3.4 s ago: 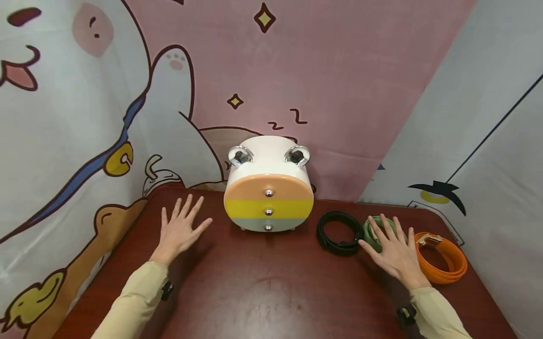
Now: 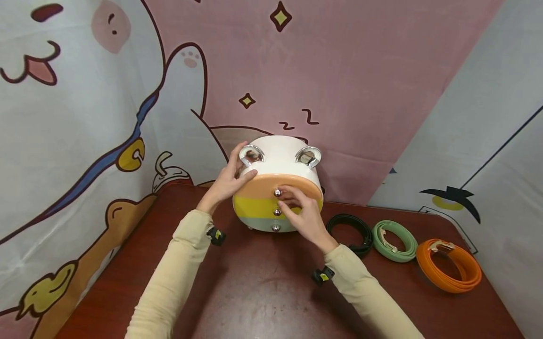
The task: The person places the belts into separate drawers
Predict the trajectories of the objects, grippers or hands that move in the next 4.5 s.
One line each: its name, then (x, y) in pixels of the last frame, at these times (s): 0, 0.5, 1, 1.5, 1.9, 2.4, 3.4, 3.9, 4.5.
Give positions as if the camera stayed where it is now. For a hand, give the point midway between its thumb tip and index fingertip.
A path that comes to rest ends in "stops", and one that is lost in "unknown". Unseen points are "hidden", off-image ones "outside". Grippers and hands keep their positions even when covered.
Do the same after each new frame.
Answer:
orange drawer with silver knob: (277, 187) (277, 187) (278, 187) (277, 189) (277, 190) (277, 192) (277, 195) stops
right hand: (284, 196) (284, 194) (284, 194) (284, 197) (284, 199) (284, 202) (281, 208) (278, 210) (278, 215)

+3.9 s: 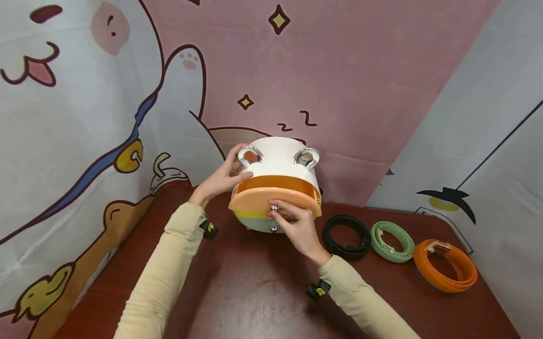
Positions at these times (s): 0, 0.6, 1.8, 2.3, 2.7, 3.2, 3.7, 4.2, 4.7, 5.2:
orange drawer with silver knob: (275, 197) (275, 200) (276, 205) (276, 206) (275, 209) stops
right hand: (277, 210) (276, 215) (278, 226) (280, 231) (279, 236) (277, 243) (277, 244) (287, 247) (310, 254) (336, 255)

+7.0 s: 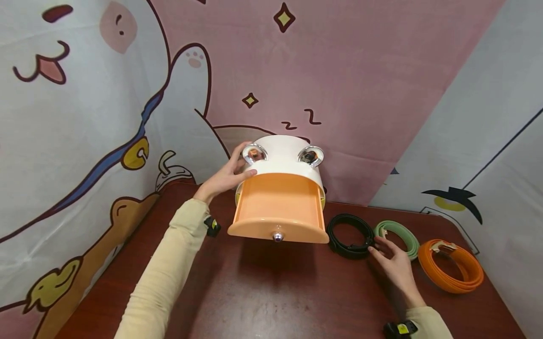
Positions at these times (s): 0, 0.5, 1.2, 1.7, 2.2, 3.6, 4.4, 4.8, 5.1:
coiled black belt: (350, 235) (348, 232) (340, 228) (335, 231) (333, 235) (343, 235) (350, 229) (352, 225) (354, 223)
right hand: (380, 242) (372, 234) (363, 224) (357, 222) (353, 224) (366, 223) (375, 218) (376, 213) (379, 210)

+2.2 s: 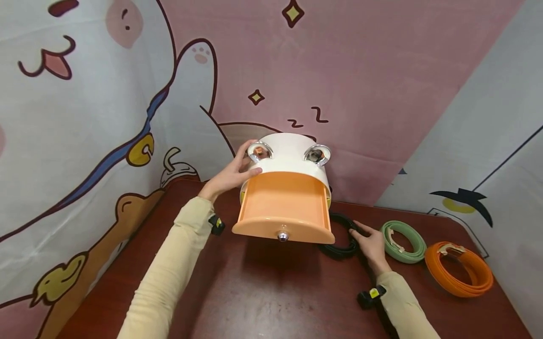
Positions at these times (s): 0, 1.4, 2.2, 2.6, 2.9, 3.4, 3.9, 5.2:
coiled black belt: (339, 235) (350, 237) (358, 230) (360, 227) (362, 225) (365, 223) (366, 219) (365, 214)
right hand: (359, 225) (372, 224) (381, 219) (383, 214) (386, 211) (389, 209) (391, 203) (387, 195)

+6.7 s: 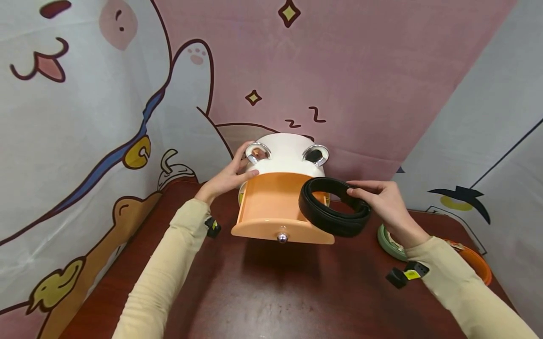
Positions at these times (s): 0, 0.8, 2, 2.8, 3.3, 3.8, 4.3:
coiled black belt: (335, 206) (314, 203) (296, 197) (290, 199) stops
right hand: (354, 187) (334, 186) (322, 184) (316, 187) (309, 189) (312, 190) (311, 192)

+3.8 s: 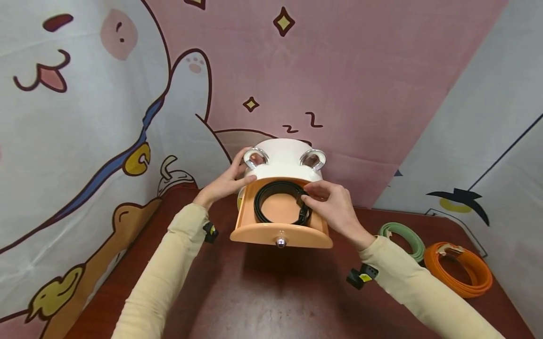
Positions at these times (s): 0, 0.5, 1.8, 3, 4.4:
right hand: (309, 193) (308, 196) (298, 239) (280, 259) (282, 241)

